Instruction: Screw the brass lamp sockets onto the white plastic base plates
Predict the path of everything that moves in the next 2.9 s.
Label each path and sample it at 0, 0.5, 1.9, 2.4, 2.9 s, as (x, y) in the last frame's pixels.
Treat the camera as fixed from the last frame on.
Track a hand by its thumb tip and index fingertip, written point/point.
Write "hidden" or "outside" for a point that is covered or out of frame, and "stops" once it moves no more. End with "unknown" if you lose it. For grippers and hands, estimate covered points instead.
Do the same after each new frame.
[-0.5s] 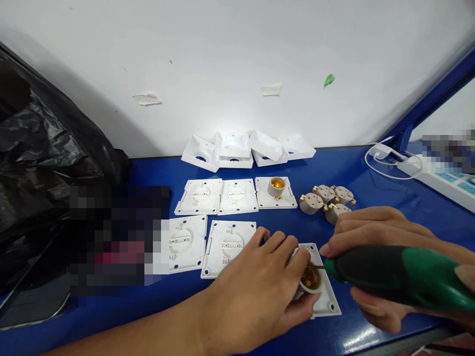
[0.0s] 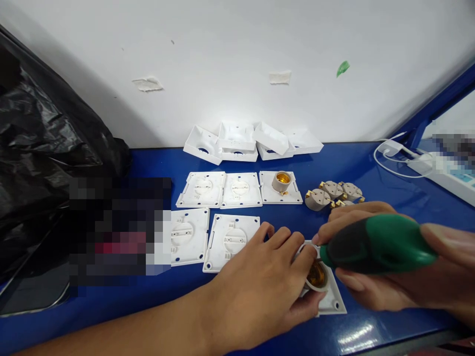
green and black screwdriver: (371, 255) (331, 232) hidden hidden (409, 264)
left hand: (325, 293)/(311, 277) (324, 294)/(312, 278) (327, 297)/(308, 269) (324, 307)/(311, 278) (324, 300)/(309, 276)

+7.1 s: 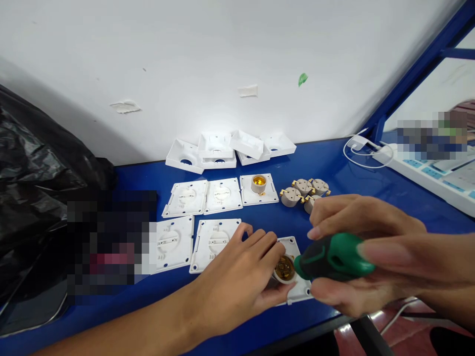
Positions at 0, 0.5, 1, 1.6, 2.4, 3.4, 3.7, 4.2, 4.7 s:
green and black screwdriver: hidden (322, 275) (310, 232) (299, 218) (305, 224) (296, 219) (292, 225) (290, 222) (291, 219)

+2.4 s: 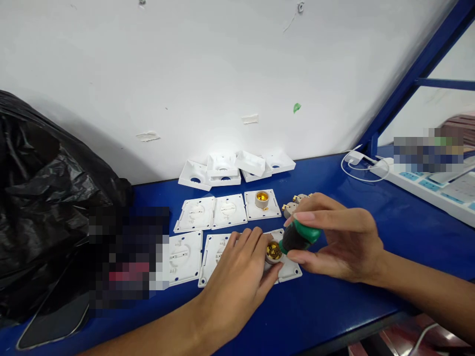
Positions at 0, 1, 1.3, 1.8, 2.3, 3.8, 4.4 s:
green and black screwdriver: (298, 235) (291, 231) (288, 236) (286, 233) (287, 231) (288, 230) (292, 230)
left hand: (274, 262)/(275, 249) (278, 265)/(275, 263) (279, 267)/(278, 261) (281, 267)/(280, 261) stops
right hand: (287, 258)/(287, 217) (286, 257)/(287, 211) (290, 257)/(289, 218) (294, 254)/(292, 208) (294, 252)/(293, 207) (285, 255)/(279, 223) (287, 250)/(284, 226)

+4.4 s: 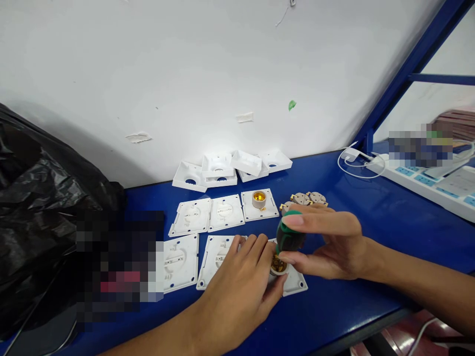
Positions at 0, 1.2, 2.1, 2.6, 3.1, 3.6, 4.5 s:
green and black screwdriver: (289, 233) (281, 228) (271, 223) (270, 222) (269, 220) stops
right hand: (285, 254)/(281, 229) (279, 257)/(276, 210) (273, 250)/(258, 199) (274, 251)/(256, 196) (273, 247)/(256, 191) stops

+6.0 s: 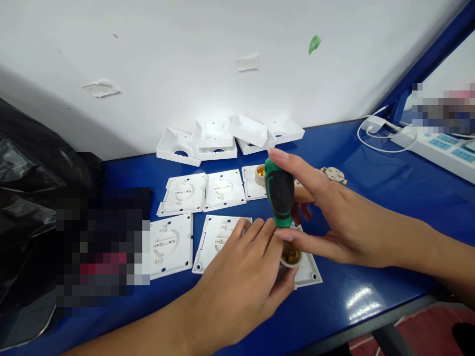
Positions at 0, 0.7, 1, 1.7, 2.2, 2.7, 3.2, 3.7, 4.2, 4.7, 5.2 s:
green and black screwdriver: (281, 196) (280, 195) (280, 195) (280, 194) (279, 194) (279, 192) (279, 191) (277, 192) (272, 194) (277, 194) (268, 199)
right hand: (283, 234)/(265, 155) (285, 238)/(266, 154) (284, 235)/(269, 152) (283, 238)/(271, 150) (284, 236)/(271, 149) (286, 236)/(277, 149) (283, 240)/(273, 152) (285, 235)/(272, 155) (280, 237)/(249, 201) (283, 237)/(265, 226) (284, 241)/(274, 240)

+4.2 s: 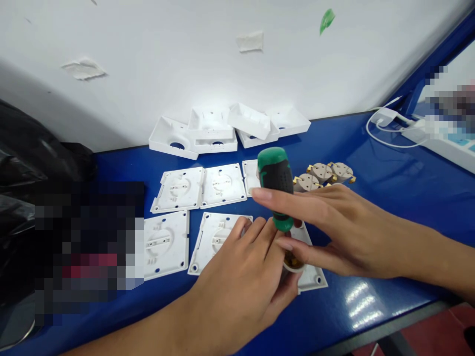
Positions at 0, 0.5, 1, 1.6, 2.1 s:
green and black screwdriver: (278, 193) (282, 192) (272, 197) (283, 198) (378, 249)
right hand: (285, 241)/(251, 201) (289, 242)/(268, 229) (289, 245)/(278, 243) (282, 244)/(264, 202) unknown

